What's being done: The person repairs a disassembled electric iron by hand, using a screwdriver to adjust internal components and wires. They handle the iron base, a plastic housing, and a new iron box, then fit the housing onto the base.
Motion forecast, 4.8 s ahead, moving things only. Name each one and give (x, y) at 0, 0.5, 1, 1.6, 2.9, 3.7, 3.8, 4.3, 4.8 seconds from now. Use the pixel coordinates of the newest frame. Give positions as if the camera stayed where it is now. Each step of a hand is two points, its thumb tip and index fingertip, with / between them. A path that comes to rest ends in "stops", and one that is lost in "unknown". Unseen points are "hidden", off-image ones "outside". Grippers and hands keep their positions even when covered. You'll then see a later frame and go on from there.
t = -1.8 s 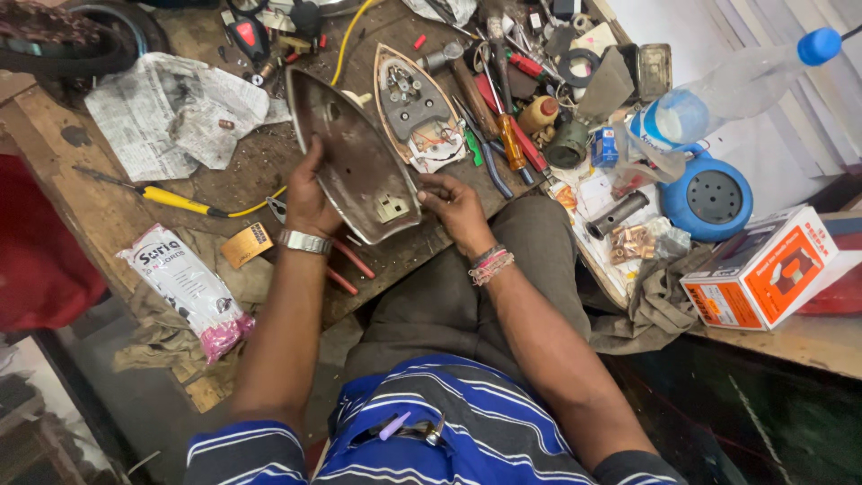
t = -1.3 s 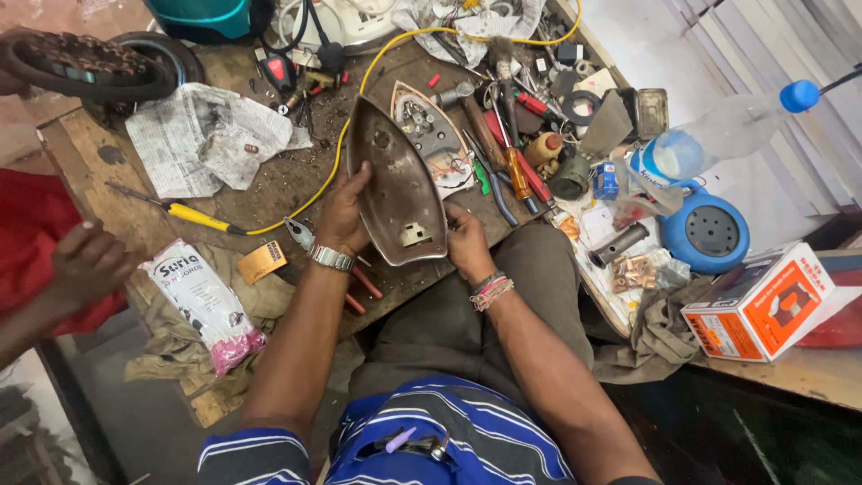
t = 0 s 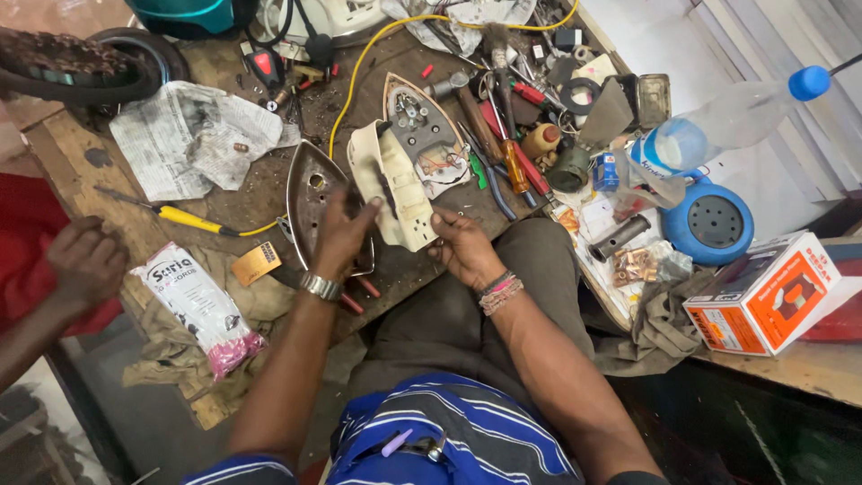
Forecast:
old cream iron handle housing: (391, 186) (345, 169) (334, 164) (345, 148) (439, 215) (435, 215) stops
left hand: (378, 202)/(349, 180) (336, 178)/(321, 161) (326, 173)/(308, 159) (332, 152)/(326, 141) (424, 215)/(419, 179) (417, 213)/(415, 175) (418, 213)/(416, 177) (417, 210)/(415, 176) (413, 207)/(411, 175)
right hand: (433, 217)/(419, 211) (455, 230)/(456, 209) (424, 217)/(427, 208) (420, 242)/(419, 232) (486, 197)/(483, 191) (480, 201)/(478, 193) (480, 201)/(480, 192) (479, 204)/(486, 194) (477, 201)/(473, 197)

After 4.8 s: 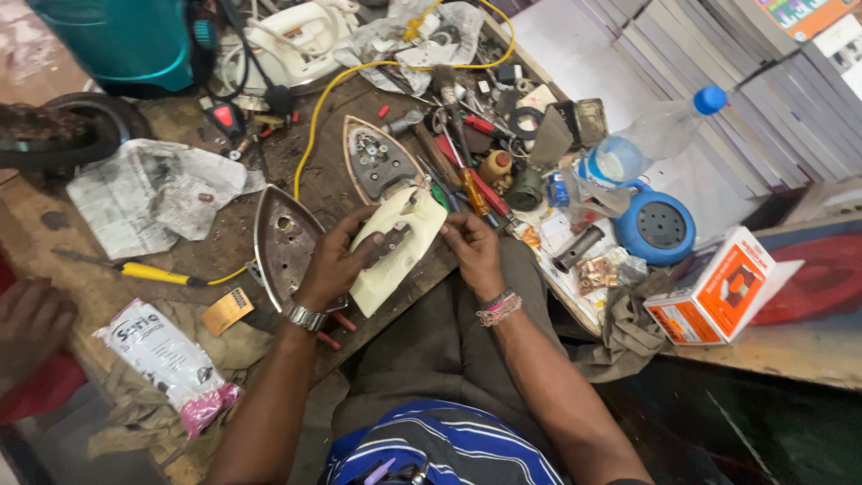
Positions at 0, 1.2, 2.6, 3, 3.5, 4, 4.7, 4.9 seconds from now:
iron-shaped metal cover shell: (287, 245) (287, 245) (400, 168) (387, 178) (342, 212) (326, 211) (315, 222) (327, 228)
old cream iron handle housing: (397, 247) (415, 81) stops
left hand: (381, 239)/(377, 208) (345, 169)/(335, 125) (359, 174)/(345, 148) (349, 190)/(332, 157) (314, 223)/(305, 203) (294, 230)/(287, 215) (285, 232)/(288, 223) (313, 223)/(315, 208)
right hand: (444, 228)/(440, 224) (423, 235)/(424, 227) (437, 231)/(443, 197) (429, 238)/(432, 203) (483, 145)/(480, 135) (477, 137)/(469, 128) (446, 248)/(445, 239) (423, 251)/(423, 244)

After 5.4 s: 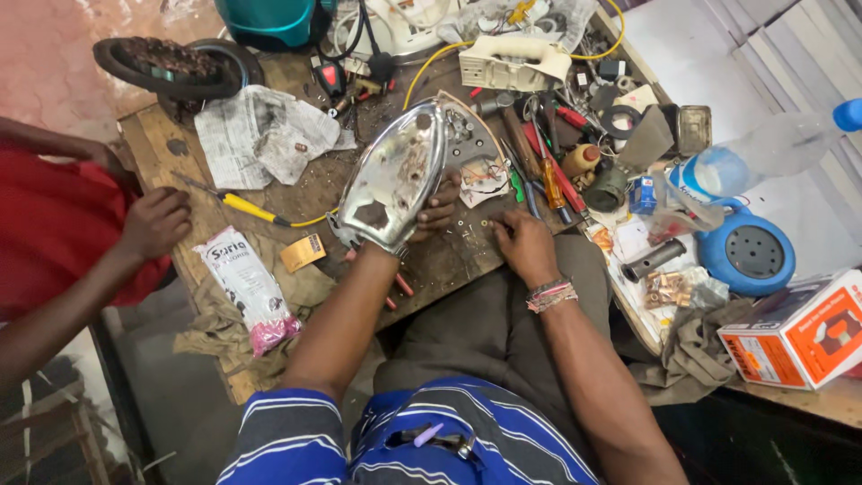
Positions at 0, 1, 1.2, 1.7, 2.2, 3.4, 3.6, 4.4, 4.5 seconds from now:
iron-shaped metal cover shell: (396, 175) (393, 198) (406, 215) (407, 202) stops
orange and white cardboard box: (797, 333) (797, 333) (797, 333) (797, 333) (797, 333) (800, 329) (802, 319) (629, 358) (636, 362)
left hand: (424, 164)/(456, 182) (366, 188)/(357, 194) (381, 206)/(373, 206) (414, 232)/(404, 201) (425, 213)/(415, 179) (454, 256)/(452, 231) (485, 283)/(487, 261) (529, 210)/(548, 190) (532, 220)/(546, 199)
right hand: (494, 226)/(495, 219) (491, 228)/(490, 219) (491, 229)/(492, 220) (490, 232)/(492, 222) (459, 221)/(461, 207) (683, 331)/(743, 320) (713, 320)/(749, 315) (654, 420)/(701, 360) (658, 422)/(709, 358)

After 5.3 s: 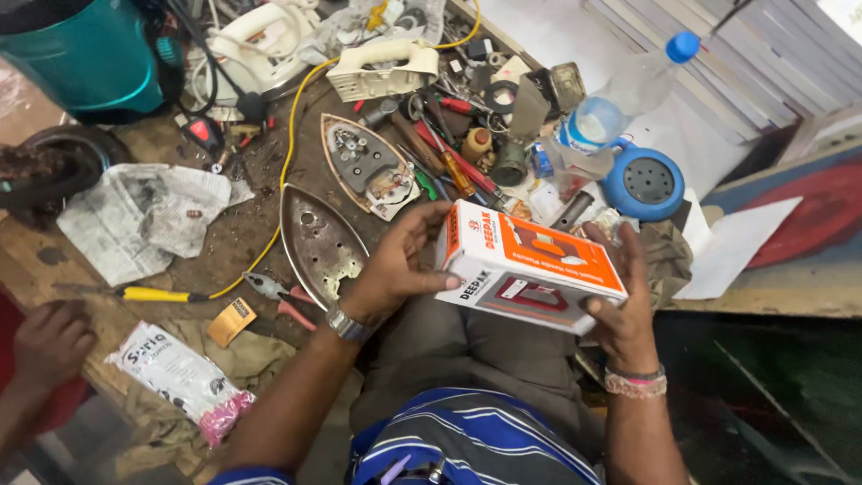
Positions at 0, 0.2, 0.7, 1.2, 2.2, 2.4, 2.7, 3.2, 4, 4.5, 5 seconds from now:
orange and white cardboard box: (529, 267) (528, 268) (471, 256) (443, 269) (475, 266) (490, 254) (479, 258) (492, 276) (474, 307) (475, 297) (478, 281)
left hand: (458, 285)/(457, 207) (458, 299)/(447, 214) (374, 282)/(381, 216) (355, 274)/(358, 222) (406, 206)/(399, 193) (404, 221)/(405, 191) (422, 278)/(410, 225) (381, 282)/(375, 263) (385, 305)/(387, 290) (368, 308)/(392, 280) (419, 311)/(392, 251)
right hand: (594, 304)/(620, 228) (593, 301)/(596, 234) (545, 305)/(572, 226) (534, 302)/(539, 241) (556, 272)/(518, 268) (570, 267)/(532, 261) (560, 265)/(527, 258) (570, 270)/(534, 260) (550, 311)/(539, 271) (553, 307)/(544, 267) (541, 304)/(552, 252)

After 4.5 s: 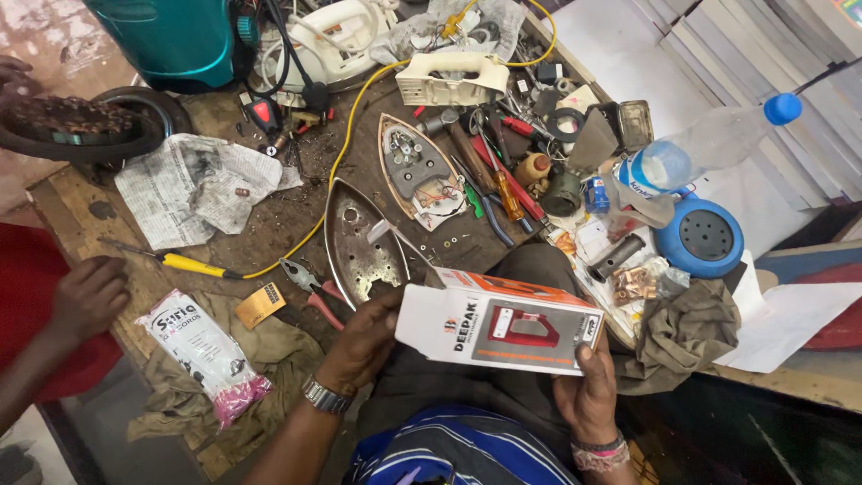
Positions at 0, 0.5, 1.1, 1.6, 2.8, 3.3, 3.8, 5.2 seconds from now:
orange and white cardboard box: (505, 323) (512, 308) (503, 311) (484, 294) (746, 321) stops
new cream iron handle housing: hidden hidden hidden (355, 256) (353, 222) (417, 208) (436, 208) (428, 225)
clear plastic bag: hidden hidden hidden hidden (366, 228) (419, 214) (437, 212) (411, 217)
left hand: (398, 316)/(423, 291) (449, 329)/(429, 261) (426, 331)/(436, 293) (373, 281)/(366, 257) (326, 224)/(308, 196) (397, 195)/(378, 182) (434, 164)/(413, 152) (330, 155)/(347, 139)
right hand: (586, 349)/(579, 304) (575, 344)/(591, 290) (572, 352)/(589, 291) (583, 340)/(597, 277) (709, 400)/(650, 343) (457, 233)/(463, 195) (472, 233)/(466, 214) (480, 232)/(456, 213)

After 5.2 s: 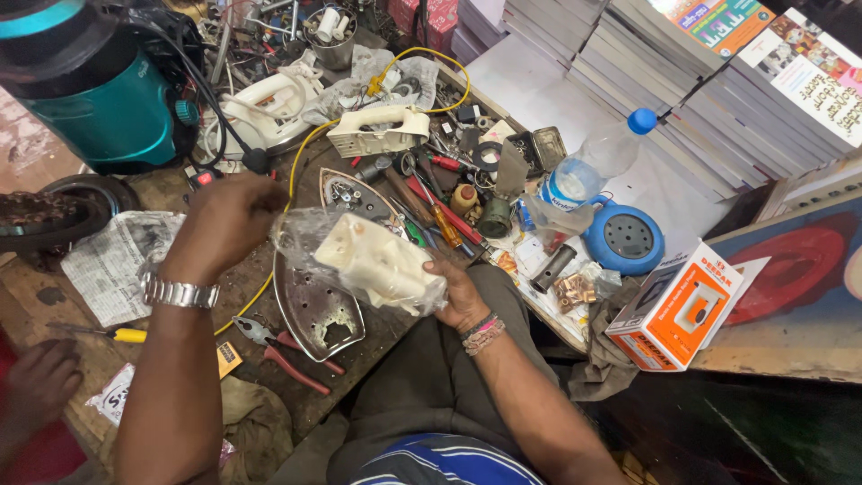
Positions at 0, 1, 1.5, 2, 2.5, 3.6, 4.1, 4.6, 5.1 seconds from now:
new cream iron handle housing: (379, 264) (374, 268) (356, 271) (364, 278) (335, 257) (342, 254) (337, 256) (338, 270) (348, 259)
clear plastic bag: (357, 259) (371, 268) (346, 271) (354, 280) (445, 235) (442, 163) (435, 153) stops
small white plastic cover plate: hidden hidden hidden hidden hidden (406, 219) (408, 204) (416, 201) (416, 201)
left hand: (269, 212)/(283, 195) (343, 278)/(333, 222) (308, 268)/(309, 248) (306, 273)/(316, 263) (268, 269)/(280, 257) (307, 288)/(308, 276) (303, 291)/(305, 277) (294, 307)/(297, 292) (300, 287)/(304, 270)
right hand: (428, 264)/(405, 249) (419, 265)/(398, 250) (419, 264)/(409, 239) (442, 254)/(433, 251) (509, 196)/(509, 189) (416, 220)/(417, 185) (423, 230)/(406, 212) (434, 254)/(425, 233) (417, 272)/(427, 233)

